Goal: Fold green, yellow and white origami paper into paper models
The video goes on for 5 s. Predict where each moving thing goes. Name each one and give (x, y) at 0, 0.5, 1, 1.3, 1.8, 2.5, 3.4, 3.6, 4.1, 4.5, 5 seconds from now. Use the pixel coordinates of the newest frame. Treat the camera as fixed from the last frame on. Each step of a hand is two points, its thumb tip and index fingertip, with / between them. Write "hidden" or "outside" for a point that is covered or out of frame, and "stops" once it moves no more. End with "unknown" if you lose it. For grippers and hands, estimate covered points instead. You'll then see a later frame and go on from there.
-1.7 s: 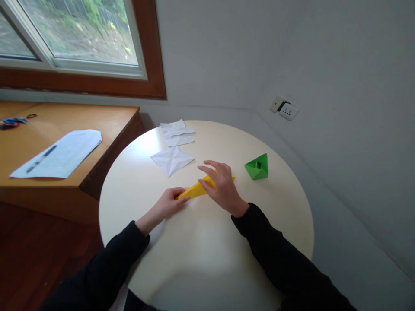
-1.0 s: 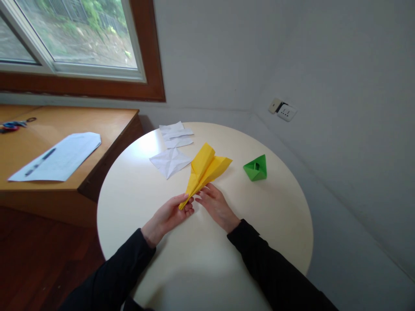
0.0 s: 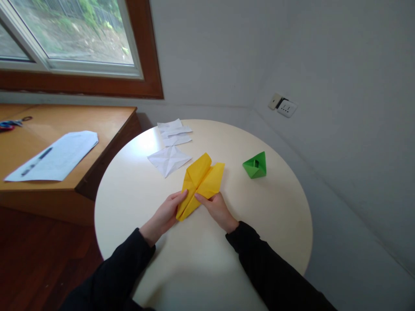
yellow paper airplane: (200, 182) (203, 185) (198, 187) (197, 183) (193, 179) (180, 196) (243, 190) (244, 191) (245, 189) stops
left hand: (191, 192)/(198, 195) (194, 195)/(195, 198) (197, 201)/(200, 197) (198, 197)/(200, 193) (192, 192)/(194, 189) (178, 183)/(189, 178) (166, 180)/(178, 175) (166, 180)/(178, 176) (166, 180)/(178, 176) (168, 182)/(178, 179) (170, 185)/(176, 182)
right hand: (195, 194)/(194, 188) (202, 193)/(196, 185) (201, 189)/(200, 185) (208, 188)/(202, 182) (195, 199)/(194, 189) (202, 203)/(190, 198) (266, 195)/(255, 188) (265, 195)/(255, 189) (266, 193)/(257, 189) (261, 190)/(256, 189) (258, 188)/(257, 189)

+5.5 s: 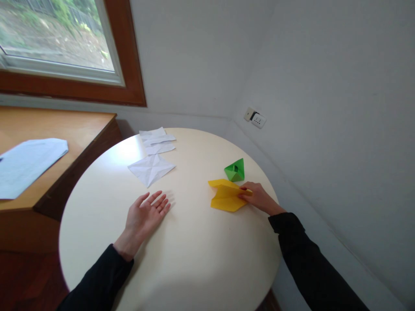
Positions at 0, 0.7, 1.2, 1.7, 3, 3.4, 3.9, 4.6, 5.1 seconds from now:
creased white origami square: (151, 168) (150, 168) (159, 182) (160, 200) (160, 205) (155, 202) (154, 197) (154, 195) (154, 202)
left hand: (153, 195)/(159, 191) (157, 182)/(156, 174) (158, 208)/(163, 196) (146, 224)/(149, 201) (139, 215)/(147, 211) (131, 214)/(136, 211) (128, 209)/(135, 207) (128, 200)/(125, 197) (148, 207)/(147, 202)
right hand: (240, 194)/(239, 191) (251, 191)/(249, 183) (188, 220)/(181, 209) (186, 205)/(175, 193) (188, 205)/(174, 199) (179, 204)/(177, 190) (181, 201)/(178, 198) (178, 205)/(176, 209) (177, 210)/(175, 211)

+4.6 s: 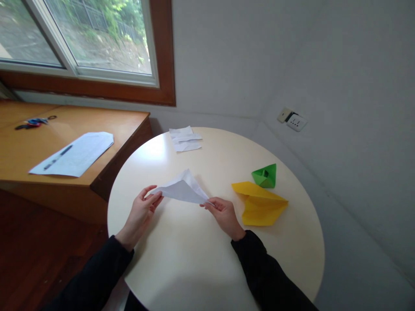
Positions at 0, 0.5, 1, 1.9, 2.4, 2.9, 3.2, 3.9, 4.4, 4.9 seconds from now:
creased white origami square: (183, 189) (183, 195) (193, 196) (198, 199) (191, 198) (190, 203) (193, 203) (197, 206) (196, 210) (196, 204)
left hand: (161, 191)/(158, 187) (178, 199)/(177, 195) (189, 204)/(189, 194) (200, 211)/(201, 203) (190, 202)/(190, 201) (195, 206)/(195, 203) (197, 208)/(197, 204) (179, 205)/(184, 203) (176, 206)/(178, 206) (181, 205)/(182, 210)
right hand: (204, 202)/(202, 205) (204, 207)/(202, 207) (204, 203)/(216, 185) (202, 202)/(212, 193) (202, 206)/(207, 194) (207, 208)/(206, 190) (200, 208)/(201, 196) (206, 203)/(207, 200) (206, 203)/(207, 202) (205, 204)/(207, 204)

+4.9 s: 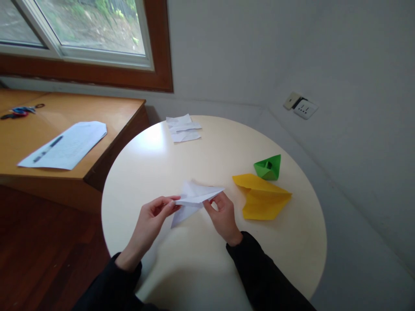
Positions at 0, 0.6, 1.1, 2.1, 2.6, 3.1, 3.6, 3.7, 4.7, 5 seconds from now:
creased white origami square: (194, 199) (191, 205) (185, 207) (180, 192) (183, 184) (190, 189) (190, 196) (189, 196) (179, 200) (178, 197)
left hand: (177, 201)/(178, 206) (176, 209)/(173, 209) (177, 210)/(178, 202) (174, 213)/(180, 209) (171, 195)/(177, 188) (174, 201)/(183, 199) (173, 208)/(182, 196) (173, 208)/(182, 197) (168, 193)/(166, 185) (167, 193)/(166, 191)
right hand: (203, 199)/(205, 199) (199, 200)/(200, 188) (192, 208)/(193, 187) (200, 208)/(187, 193) (198, 203)/(191, 190) (195, 202)/(201, 180) (198, 207)/(197, 200) (198, 206)/(196, 199) (192, 219)/(188, 202) (198, 217)/(187, 201)

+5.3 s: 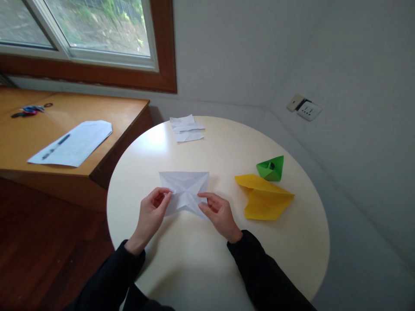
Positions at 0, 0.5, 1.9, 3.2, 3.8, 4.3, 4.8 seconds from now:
creased white origami square: (185, 193) (189, 195) (190, 200) (189, 207) (188, 212) (185, 210) (186, 207)
left hand: (174, 193)/(172, 194) (177, 196)/(167, 193) (186, 203)/(184, 198) (188, 205)/(186, 192) (183, 207)/(193, 199) (177, 207)/(184, 199) (182, 211)/(184, 187)
right hand: (199, 204)/(196, 197) (207, 198)/(204, 194) (196, 207)/(204, 193) (199, 210)/(193, 203) (200, 210)/(194, 206) (204, 208)/(200, 207) (208, 204)/(203, 201)

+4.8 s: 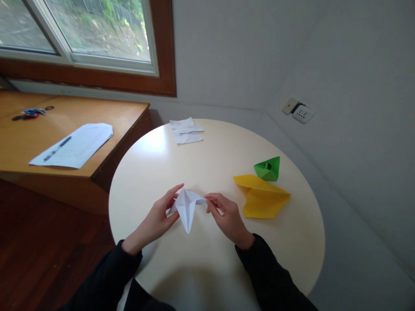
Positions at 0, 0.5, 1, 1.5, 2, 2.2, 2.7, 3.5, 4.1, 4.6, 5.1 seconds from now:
creased white origami square: (187, 206) (186, 200) (187, 195) (184, 199) (186, 204) (187, 202) (193, 192) (194, 190) (196, 208) (195, 210) (200, 209)
left hand: (183, 209)/(185, 186) (182, 202)/(186, 191) (181, 196)/(183, 203) (181, 197)/(185, 196) (181, 197)/(185, 196) (179, 196)/(186, 197) (180, 200)/(180, 189) (177, 207)/(183, 207) (183, 217)/(190, 218) (185, 214)/(187, 201) unknown
right hand: (208, 202)/(203, 200) (208, 206)/(202, 207) (223, 187)/(225, 179) (192, 207)/(195, 183) (203, 198)/(205, 182) (202, 201)/(206, 181) (206, 198)/(207, 183) (210, 202)/(208, 190) (205, 202)/(211, 197) (202, 204)/(206, 202) (207, 199)/(212, 203)

